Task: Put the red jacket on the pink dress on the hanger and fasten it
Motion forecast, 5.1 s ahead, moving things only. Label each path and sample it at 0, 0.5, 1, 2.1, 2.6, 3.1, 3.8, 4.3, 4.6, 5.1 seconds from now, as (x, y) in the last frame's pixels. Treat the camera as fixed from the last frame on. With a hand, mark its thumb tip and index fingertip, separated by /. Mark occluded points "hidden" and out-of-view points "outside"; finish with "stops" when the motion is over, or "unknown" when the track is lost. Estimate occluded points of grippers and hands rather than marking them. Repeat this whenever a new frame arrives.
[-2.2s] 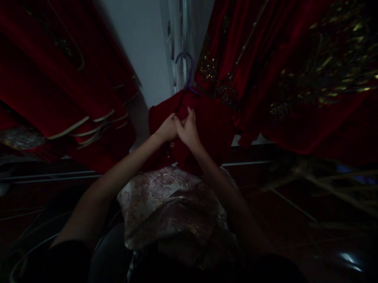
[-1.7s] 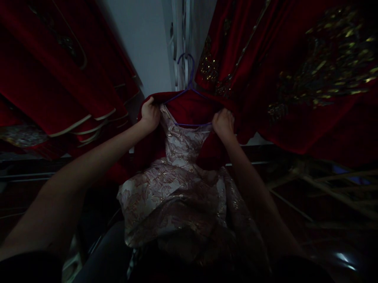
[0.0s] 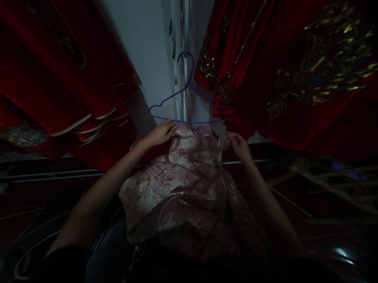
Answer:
red jacket: (155, 153) (155, 153) (155, 153) (155, 153) (155, 153) (155, 153) (155, 153) (159, 145) (150, 147) (146, 127)
left hand: (176, 130)/(176, 132) (188, 144)/(191, 140) (189, 143)/(189, 143) (194, 139)/(194, 141) (159, 127)/(159, 129) (143, 125)/(144, 124) (150, 106)/(153, 113) (162, 144)/(161, 143) (151, 131)/(153, 134) (155, 77)/(154, 91)
right hand: (230, 136)/(228, 135) (241, 131)/(243, 123) (248, 128)/(249, 119) (223, 112)/(224, 106) (221, 107)/(222, 107) (225, 104)/(225, 105) (223, 105)/(223, 107) stops

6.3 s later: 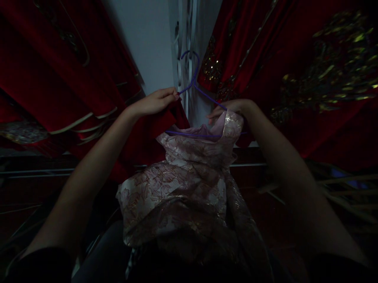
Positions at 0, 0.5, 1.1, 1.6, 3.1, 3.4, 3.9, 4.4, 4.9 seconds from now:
red jacket: (157, 126) (151, 130) (186, 114) (191, 117) (189, 113) (190, 116) (190, 123) (192, 122) (194, 121)
left hand: (180, 98)/(174, 104) (168, 97)/(164, 105) (172, 105)/(168, 109) (173, 110)/(173, 109) (150, 124)/(146, 121) (166, 133)/(160, 130) (189, 134)/(186, 130) (184, 133)/(183, 125) (181, 131)/(180, 128)
right hand: (204, 117)/(210, 119) (185, 122)/(181, 123) (211, 108)/(210, 103) (252, 120)/(251, 114) (199, 120)/(208, 119) (195, 126)/(203, 123) (192, 134)/(196, 130) (193, 134)/(196, 130) (186, 133)/(190, 129)

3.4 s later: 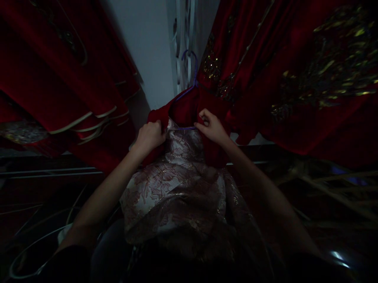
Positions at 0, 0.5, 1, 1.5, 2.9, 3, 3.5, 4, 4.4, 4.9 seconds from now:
red jacket: (189, 114) (189, 122) (190, 120) (192, 120) (191, 121) (191, 122) (190, 122) (189, 125) stops
left hand: (165, 132)/(160, 129) (188, 132)/(186, 129) (184, 131)/(183, 123) (181, 129)/(179, 127) (187, 133)/(186, 134) (187, 133)/(186, 134) (187, 134)/(187, 133) (184, 143)/(186, 137) (183, 147)/(189, 142) unknown
right hand: (195, 124)/(202, 121) (192, 132)/(195, 128) (193, 132)/(196, 129) (186, 132)/(190, 128) (188, 131)/(185, 124) (188, 131)/(185, 124) (190, 131)/(186, 125) (182, 157)/(185, 148) (186, 149)/(191, 143) (167, 140)/(170, 134)

